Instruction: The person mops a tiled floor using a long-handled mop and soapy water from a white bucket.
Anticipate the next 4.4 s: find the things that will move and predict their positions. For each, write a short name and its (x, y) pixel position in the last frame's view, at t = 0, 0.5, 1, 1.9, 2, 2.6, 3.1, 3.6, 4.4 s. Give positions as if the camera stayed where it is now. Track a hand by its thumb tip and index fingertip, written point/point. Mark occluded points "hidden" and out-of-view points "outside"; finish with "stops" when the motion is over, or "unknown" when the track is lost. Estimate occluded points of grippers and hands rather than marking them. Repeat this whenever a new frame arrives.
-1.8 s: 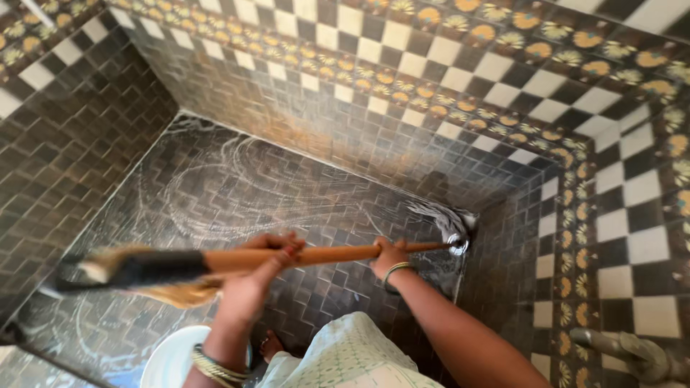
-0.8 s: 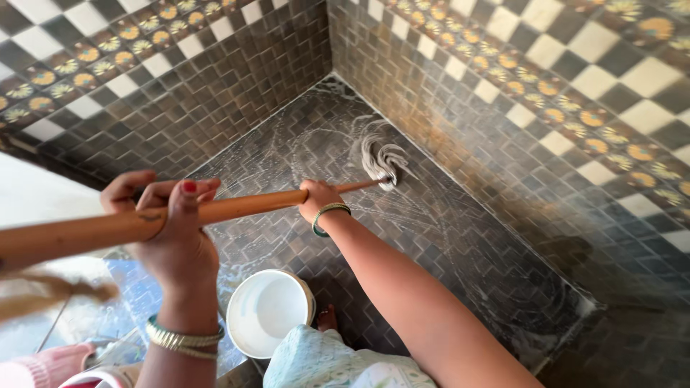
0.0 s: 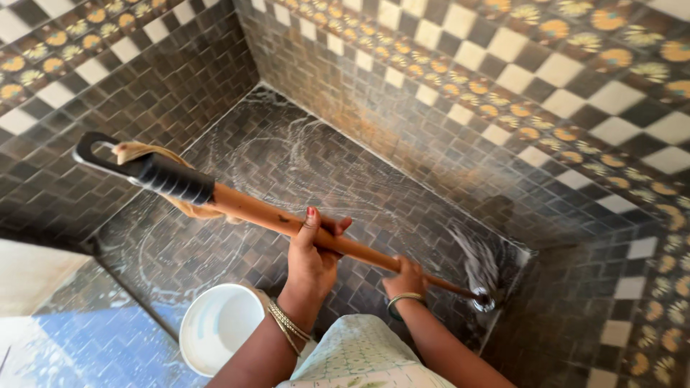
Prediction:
string mop with long orange handle: (372, 257) (227, 241) (161, 233) (368, 263) (340, 254) (147, 230) (304, 232) (373, 241) (190, 197)
left hand: (310, 212)/(319, 215) (81, 250)/(75, 259) outside (313, 194)/(308, 201) (272, 195)/(265, 198) (4, 235)/outside (218, 199)/(208, 200) (316, 189)/(313, 187) (138, 244)/(125, 254)
right hand: (385, 276)/(395, 261) (254, 236)/(263, 223) (188, 246)/(191, 232) (369, 274)/(381, 275) (345, 263)/(354, 265) (176, 237)/(184, 228) (321, 248)/(327, 233) (370, 260)/(395, 249) (205, 207)/(208, 194)

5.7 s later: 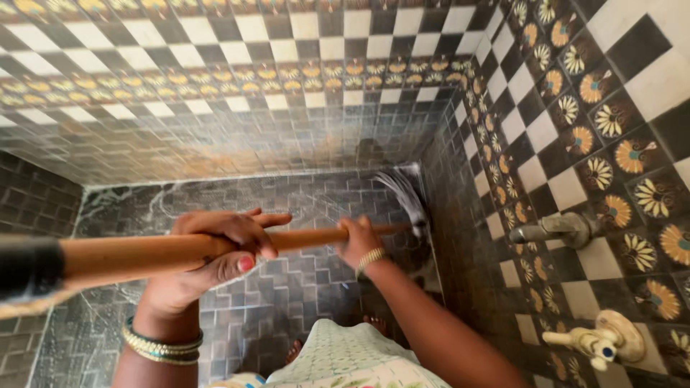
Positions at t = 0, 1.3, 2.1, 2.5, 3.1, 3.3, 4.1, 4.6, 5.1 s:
string mop with long orange handle: (323, 236) (331, 247) (166, 276) (274, 245) (196, 320) (112, 356) (258, 295) (134, 383) outside
left hand: (256, 262)/(258, 254) (232, 203)/(238, 212) (20, 360)/(39, 364) (183, 285)/(190, 285) outside outside (99, 346)/(104, 348) outside outside
right hand: (340, 243)/(341, 229) (349, 259)/(342, 253) (197, 265)/(198, 263) (308, 241)/(296, 235) (233, 302)/(231, 302) (159, 327)/(156, 329) (292, 291)/(288, 280) (193, 352)/(175, 334) outside

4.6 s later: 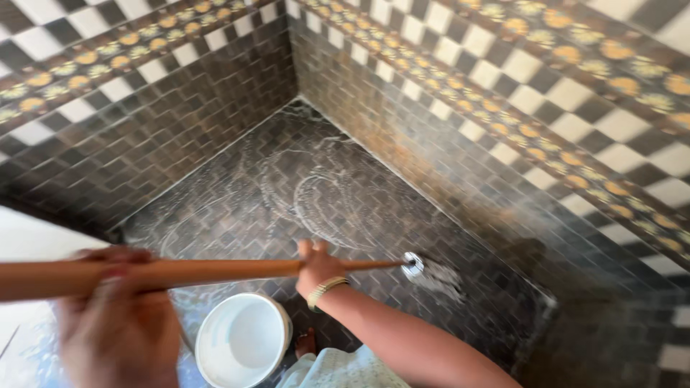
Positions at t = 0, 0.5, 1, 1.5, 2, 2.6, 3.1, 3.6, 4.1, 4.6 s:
string mop with long orange handle: (282, 268) (187, 227) (328, 281) (368, 304) (180, 282) (141, 277) (277, 240) (216, 201) (126, 300) (104, 330)
left hand: (123, 271)/(106, 256) (20, 253)/outside (188, 229)/(178, 209) (300, 278)/(304, 278) outside (2, 348)/(1, 332) (176, 234)/(173, 219) (38, 231)/(44, 230) outside outside
right hand: (307, 274)/(306, 248) (210, 232)/(218, 222) (337, 293)/(339, 271) (374, 312)/(384, 299) (220, 263)/(214, 246) (183, 271)/(187, 260) (313, 248)/(321, 235) (253, 217)/(250, 198) (161, 303)/(142, 295) (148, 318)/(139, 328)

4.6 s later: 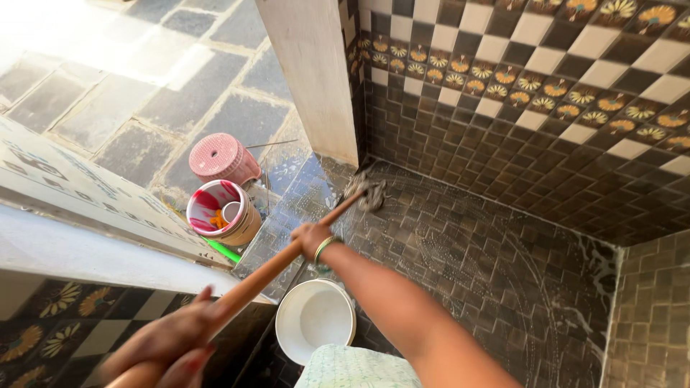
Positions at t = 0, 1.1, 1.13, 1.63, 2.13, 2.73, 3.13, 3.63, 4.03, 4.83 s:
string mop with long orange handle: (286, 257) (514, 285) (513, 287) (494, 283) (526, 267) (475, 268) (409, 226) (484, 253) (465, 275) (243, 275)
left hand: (178, 330)/(187, 329) (464, 303)/(459, 300) (463, 295)/(458, 294) (442, 219)/(435, 221) (477, 265)/(479, 265) (420, 225)/(413, 242) (396, 282)/(398, 272) (439, 266)/(438, 262) (409, 260)/(405, 261) (46, 378)/(60, 382)
right hand: (305, 251)/(296, 247) (513, 289)/(522, 282) (509, 289)/(520, 283) (493, 298)/(497, 293) (517, 267)/(530, 259) (477, 279)/(479, 272) (406, 229)/(408, 215) (485, 252)/(487, 246) (476, 283)/(483, 273) (287, 263)/(282, 255)

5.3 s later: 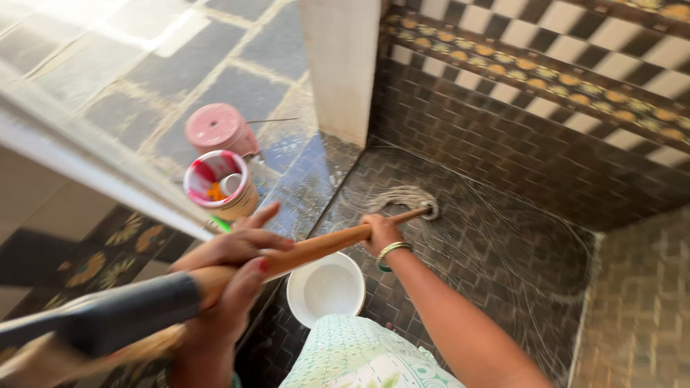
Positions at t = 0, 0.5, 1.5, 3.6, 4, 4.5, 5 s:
string mop with long orange handle: (350, 236) (423, 291) (327, 323) (455, 319) (377, 245) (281, 277) (346, 205)
left hand: (260, 258)/(264, 265) (348, 285)/(349, 275) outside (385, 331)/(385, 316) (304, 305)/(300, 293) (197, 350)/(192, 355) (301, 265)/(294, 278)
right hand: (363, 240)/(361, 227) (439, 297)/(447, 290) (335, 300)/(330, 291) (485, 305)/(480, 310) (403, 230)/(404, 236) (292, 273)/(284, 258) (350, 205)/(340, 197)

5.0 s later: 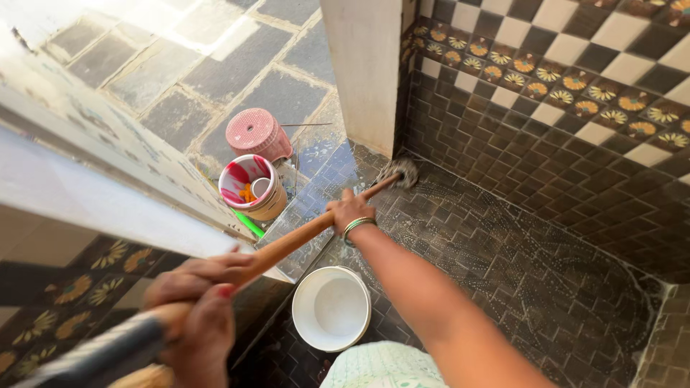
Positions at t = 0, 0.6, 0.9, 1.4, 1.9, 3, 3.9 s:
string mop with long orange handle: (316, 226) (405, 233) (541, 291) (552, 343) (519, 334) (356, 261) (346, 290)
left hand: (228, 287)/(218, 301) (312, 262)/(316, 264) (480, 300)/(478, 293) (492, 262)/(488, 267) (459, 257)/(447, 266) (240, 303)/(251, 304) (237, 381)/(233, 376)
right hand: (337, 224)/(328, 215) (404, 242)/(405, 230) (538, 286)/(544, 283) (540, 351)/(537, 345) (510, 350)/(508, 343) (364, 260)/(363, 249) (376, 261)/(378, 260)

